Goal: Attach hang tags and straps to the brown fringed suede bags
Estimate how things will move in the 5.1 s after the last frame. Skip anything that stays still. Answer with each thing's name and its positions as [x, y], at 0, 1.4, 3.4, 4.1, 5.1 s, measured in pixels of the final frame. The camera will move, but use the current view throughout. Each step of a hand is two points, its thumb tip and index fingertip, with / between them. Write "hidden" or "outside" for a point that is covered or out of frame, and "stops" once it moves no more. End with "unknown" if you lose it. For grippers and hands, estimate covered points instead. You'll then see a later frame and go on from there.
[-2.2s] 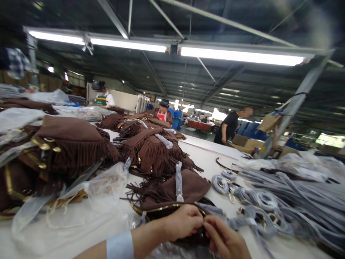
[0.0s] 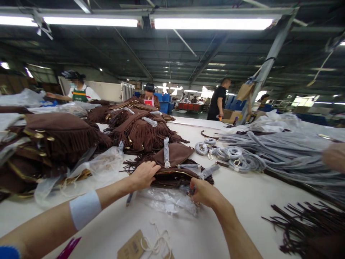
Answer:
brown fringed suede bag: [168, 178] [184, 174] [186, 152] [123, 186] [109, 207]
coiled plastic-wrapped strap: [195, 190] [213, 191] [198, 143] [110, 196] [111, 223]
left hand: [155, 177]/[160, 171] [176, 163]/[176, 167] [172, 125]/[172, 130] [93, 176]/[99, 179] [68, 249]/outside
right hand: [198, 196]/[192, 189] [216, 192]/[218, 196] [233, 138]/[228, 146] [159, 175]/[160, 180] outside/[89, 234]

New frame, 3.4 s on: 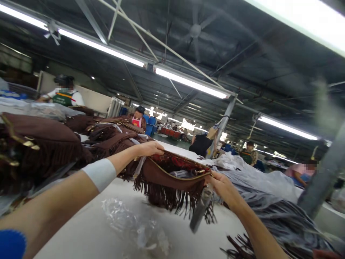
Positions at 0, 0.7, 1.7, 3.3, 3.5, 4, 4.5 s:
brown fringed suede bag: [170, 180] [110, 209] [92, 236] [70, 233] [73, 231] [77, 235] [79, 229]
coiled plastic-wrapped strap: [181, 173] [93, 220] [89, 254] hidden [80, 246] [90, 246] hidden
left hand: [162, 155]/[161, 159] [78, 196]/[82, 200] outside outside outside outside outside
right hand: [204, 174]/[200, 179] [143, 200]/[143, 206] outside [64, 240]/[64, 230] [82, 229]/[82, 234] [100, 250]/[91, 254] [89, 247]/[78, 249]

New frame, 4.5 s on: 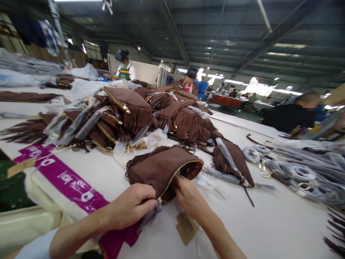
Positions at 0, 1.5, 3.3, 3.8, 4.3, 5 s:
brown fringed suede bag: [163, 171] [160, 165] [162, 169] stops
kraft hang tag with string: hidden hidden hidden [141, 135] [192, 134] [204, 162]
right hand: [176, 187]/[167, 184] [213, 176]/[212, 179] unknown

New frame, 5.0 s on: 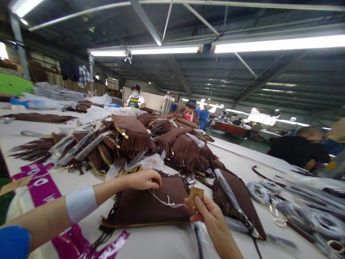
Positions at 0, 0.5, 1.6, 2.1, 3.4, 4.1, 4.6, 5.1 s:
brown fringed suede bag: [152, 201] [152, 201] [152, 201] [152, 201] [158, 194] stops
kraft hang tag with string: [196, 197] [205, 202] [259, 228] [244, 227] hidden [219, 256] [220, 253] [216, 250]
left hand: [156, 189]/[160, 191] [160, 193]/[160, 193] [219, 215]/[217, 226] [241, 212]/[250, 218] [209, 198]/[206, 200] [209, 196]/[204, 194] [209, 191]/[202, 190] [209, 192]/[202, 191]
right hand: [194, 196]/[189, 195] [203, 202]/[198, 200] [260, 226]/[249, 225] [248, 217]/[235, 212] [207, 214]/[203, 220] [202, 210]/[198, 216] [204, 207]/[200, 212] [202, 205]/[199, 212]

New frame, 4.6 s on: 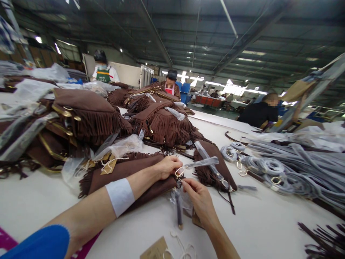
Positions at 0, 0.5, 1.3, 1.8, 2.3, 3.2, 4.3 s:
brown fringed suede bag: [132, 178] [132, 179] [133, 180] [131, 189] [133, 184] stops
kraft hang tag with string: [197, 218] [193, 216] [191, 219] [194, 221] [191, 222] [184, 208] [178, 187]
left hand: [187, 164]/[180, 165] [188, 165]/[181, 166] [185, 171]/[183, 172] [175, 179]/[180, 185] [172, 170]/[174, 174] [177, 172]/[178, 174] [177, 169]/[173, 172]
right hand: [182, 181]/[179, 186] [180, 180]/[178, 187] [180, 175]/[178, 189] [181, 176]/[179, 189] [184, 176]/[179, 184] [180, 177]/[177, 180] [186, 189]/[183, 178]

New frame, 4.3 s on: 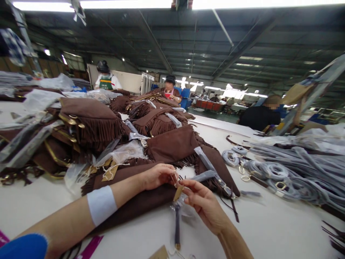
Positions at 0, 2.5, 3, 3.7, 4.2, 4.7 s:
brown fringed suede bag: [132, 191] [93, 98] [89, 119] [88, 117] stops
kraft hang tag with string: [178, 193] [61, 28] hidden hidden hidden hidden
kraft hang tag with string: [110, 173] [110, 173] [110, 173] [125, 183] [172, 190] [202, 194]
left hand: [177, 174]/[173, 177] [88, 79]/[86, 77] [58, 97]/[53, 95] [124, 181]/[124, 186] [172, 184]/[171, 189] [195, 196]/[188, 196]

